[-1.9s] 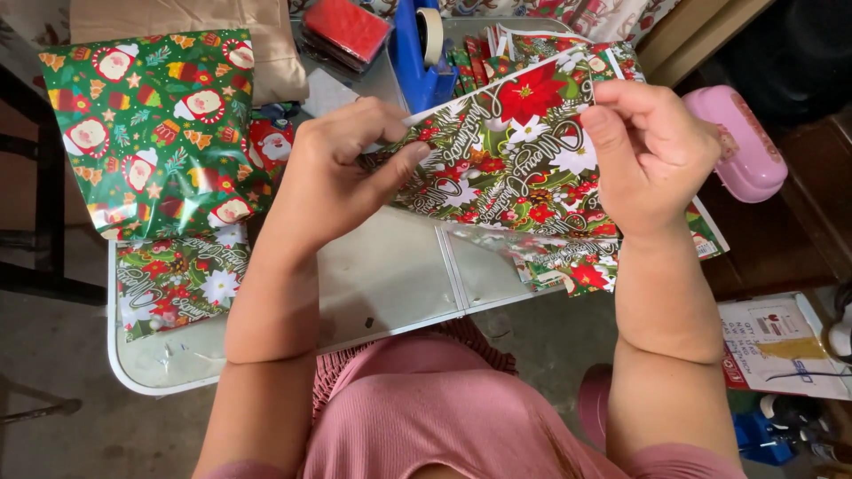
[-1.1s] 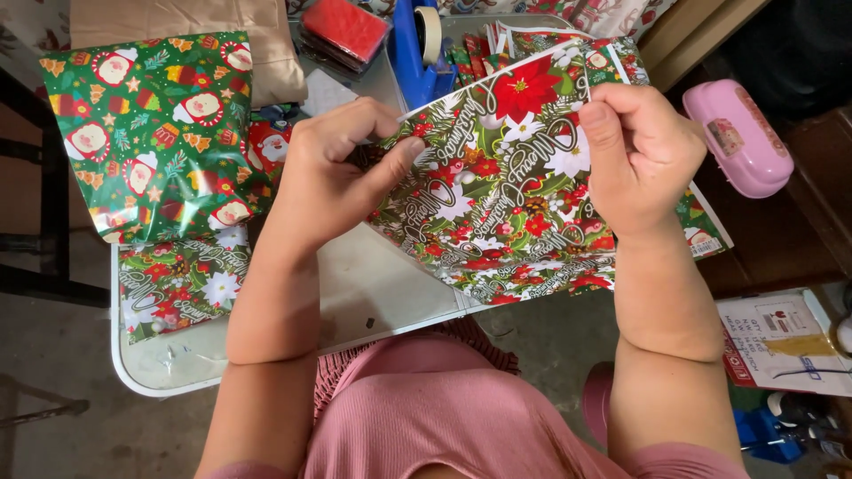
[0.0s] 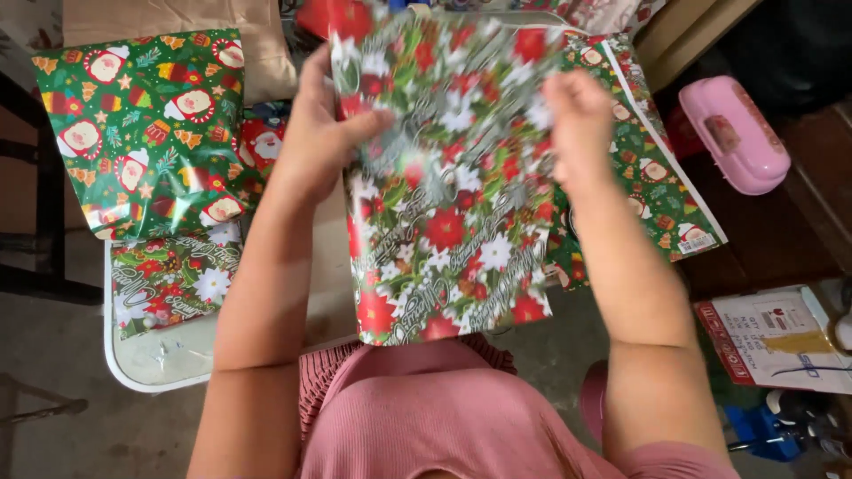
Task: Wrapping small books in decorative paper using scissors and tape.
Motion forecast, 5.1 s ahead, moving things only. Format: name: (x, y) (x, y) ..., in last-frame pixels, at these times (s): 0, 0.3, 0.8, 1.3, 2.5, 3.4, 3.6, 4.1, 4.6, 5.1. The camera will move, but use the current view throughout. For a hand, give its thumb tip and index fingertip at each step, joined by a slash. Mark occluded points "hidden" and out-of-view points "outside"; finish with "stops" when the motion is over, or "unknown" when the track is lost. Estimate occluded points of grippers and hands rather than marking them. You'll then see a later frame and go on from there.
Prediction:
poinsettia wrapping paper sheet: (446, 180) (404, 225) (402, 226) (402, 222) (400, 220) (399, 219) (400, 219) (399, 219) (397, 217) (406, 205)
left hand: (386, 119)/(346, 52) (354, 179)/(312, 142) (344, 180)/(334, 159) (345, 175)/(332, 159) (342, 173)/(332, 154) (342, 164)/(320, 140) (331, 177)/(314, 163) (345, 295)/(336, 286) (339, 336)/(336, 331) (365, 301)/(360, 288)
right hand: (547, 83)/(541, 94) (455, 155)/(456, 162) (452, 153)/(456, 147) (447, 151)/(446, 144) (430, 162)/(425, 148) (428, 165)/(427, 148) (427, 166)/(426, 148) (425, 167)/(426, 151) (425, 168)/(425, 151) (418, 287)/(411, 274)

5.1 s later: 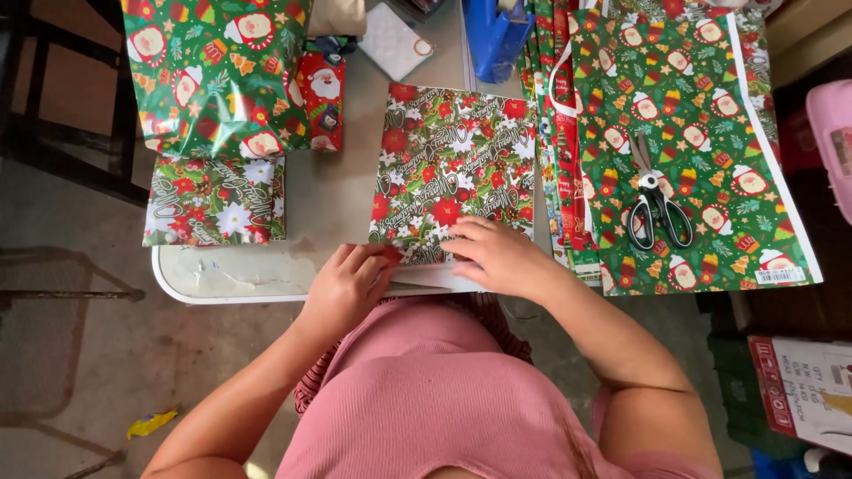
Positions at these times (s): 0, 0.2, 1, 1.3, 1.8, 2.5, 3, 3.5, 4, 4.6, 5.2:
poinsettia wrapping paper sheet: (457, 180) (453, 172) (548, 106) (513, 95) (511, 107) (499, 112) (484, 117) (479, 119) (483, 118) stops
black and white scissors: (650, 186) (650, 186) (650, 186) (650, 186) (647, 214) (577, 312) (541, 260) (542, 254) stops
left hand: (395, 271)/(392, 257) (396, 257)/(342, 205) (488, 178)/(542, 156) (468, 179)/(494, 161) (480, 193)/(507, 178) (508, 188)/(546, 165) (503, 204)/(543, 182) (506, 204)/(541, 182) (506, 203)/(539, 183) (505, 204)/(531, 180) (507, 209)/(532, 185)
right hand: (452, 268)/(448, 252) (468, 243)/(469, 248) (714, 209)/(696, 205) (633, 188)/(635, 184) (641, 225)/(672, 208) (605, 367)/(557, 332) (551, 299)/(519, 265) (548, 289)/(523, 262) (551, 287)/(525, 266) (544, 285)/(524, 268) (546, 275)/(526, 262)

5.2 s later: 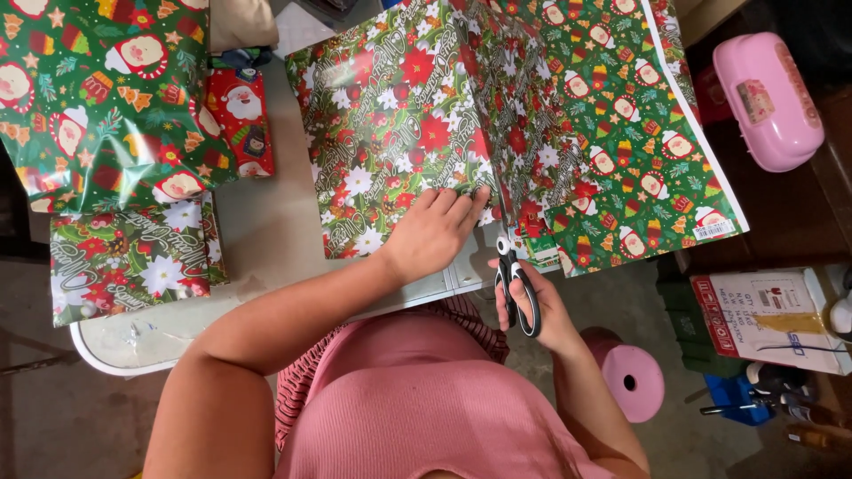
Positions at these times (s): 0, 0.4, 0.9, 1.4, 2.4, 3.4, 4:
poinsettia wrapping paper sheet: (429, 130) (428, 133) (430, 136) (434, 143) (436, 154) stops
black and white scissors: (505, 250) (504, 246) (504, 240) (513, 246) (511, 247) (516, 235) (515, 240)
left hand: (465, 218)/(486, 191) (465, 221)/(487, 193) (467, 226)/(489, 200) (472, 237)/(494, 211) (478, 249)/(501, 224) (486, 265)/(507, 242) (500, 260)/(503, 216)
right hand: (514, 278)/(492, 266) (509, 275)/(491, 263) (511, 266)/(493, 255) (511, 260)/(494, 261) (505, 261)/(497, 257) (515, 255)/(507, 249) (514, 266)/(506, 241)

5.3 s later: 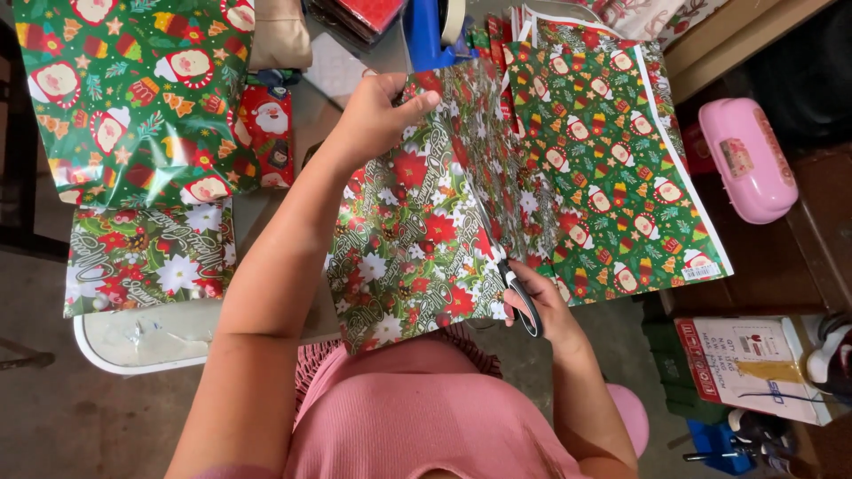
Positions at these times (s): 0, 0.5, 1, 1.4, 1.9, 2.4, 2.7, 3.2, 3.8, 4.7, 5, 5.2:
poinsettia wrapping paper sheet: (426, 216) (422, 220) (423, 225) (423, 225) (424, 228) (423, 232) (422, 232) (421, 236) (419, 239) (409, 250) stops
black and white scissors: (501, 259) (497, 259) (493, 256) (490, 255) (484, 249) (482, 243) (480, 242) (477, 237) (477, 233) (473, 229) stops
left hand: (437, 95)/(407, 112) (437, 100)/(398, 115) (440, 107)/(410, 122) (441, 109)/(395, 116) (444, 110)/(403, 123) (444, 115)/(395, 121) (444, 115)/(394, 120) (439, 122)/(429, 132) (448, 130)/(441, 109) (439, 159)/(459, 137) stops
right hand: (505, 293)/(498, 268) (503, 293)/(494, 269) (497, 287)/(485, 262) (495, 288)/(488, 262) (489, 285)/(481, 261) (485, 276)/(472, 254) (483, 276)/(471, 255) (478, 268)/(467, 253) (476, 265)/(465, 242) stops

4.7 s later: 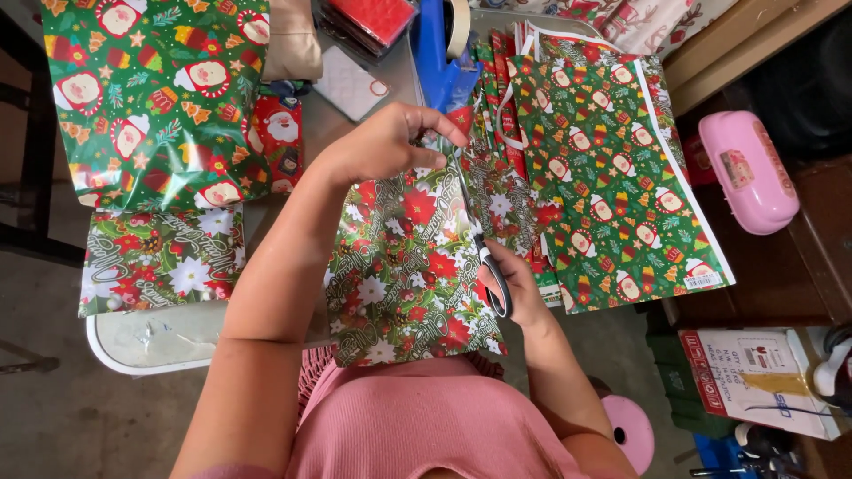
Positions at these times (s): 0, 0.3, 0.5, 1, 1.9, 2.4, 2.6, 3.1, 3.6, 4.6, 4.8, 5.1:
poinsettia wrapping paper sheet: (415, 253) (414, 255) (413, 258) (413, 261) (411, 263) (410, 264) (406, 262) (403, 287) (414, 277) (431, 221) (444, 172) (410, 217)
black and white scissors: (478, 234) (474, 235) (473, 233) (471, 233) (472, 226) (470, 223) (473, 222) (546, 129) (697, 177) (635, 208) stops
white-backed wrapping paper piece: hidden hidden hidden hidden hidden hidden hidden (488, 136) (611, 137) (588, 156) stops
left hand: (445, 165)/(465, 143) (445, 156)/(462, 137) (444, 160)/(461, 141) (445, 161)/(465, 136) (454, 169)/(474, 138) (454, 174)/(475, 139) (447, 165)/(468, 131) (508, 229)/(529, 231) (464, 186)/(513, 175) (504, 172)/(521, 160) (509, 283)/(538, 251) (457, 337)/(460, 329)
right hand: (473, 273)/(468, 250) (475, 273)/(469, 253) (475, 267)/(466, 250) (471, 269)/(466, 250) (470, 253)/(459, 232) (466, 252)/(458, 229) (473, 259)/(467, 236) (509, 177)/(530, 145) (666, 195)/(685, 185) (499, 197)/(504, 192) (566, 192)/(553, 184) (489, 239)/(487, 232)

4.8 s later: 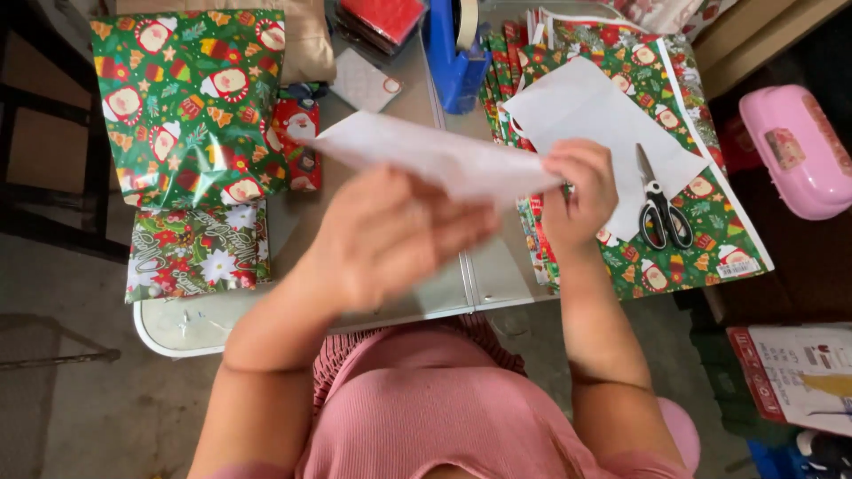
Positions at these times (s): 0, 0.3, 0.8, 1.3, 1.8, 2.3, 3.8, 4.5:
poinsettia wrapping paper sheet: (433, 157) (406, 204) (413, 233) (419, 210) stops
left hand: (463, 251)/(494, 219) (440, 315)/(445, 308) (381, 329)/(391, 299) (369, 291)/(369, 273) (358, 270)/(319, 222) (366, 263)/(353, 238) (372, 255)/(361, 235) (428, 262)/(426, 239)
right hand: (556, 170)/(542, 164) (487, 224)/(483, 217) (462, 301)/(458, 293) (479, 274)/(477, 270) (484, 249)/(494, 218) (453, 273)/(454, 244) (451, 275)/(460, 245) (444, 275)/(461, 245)

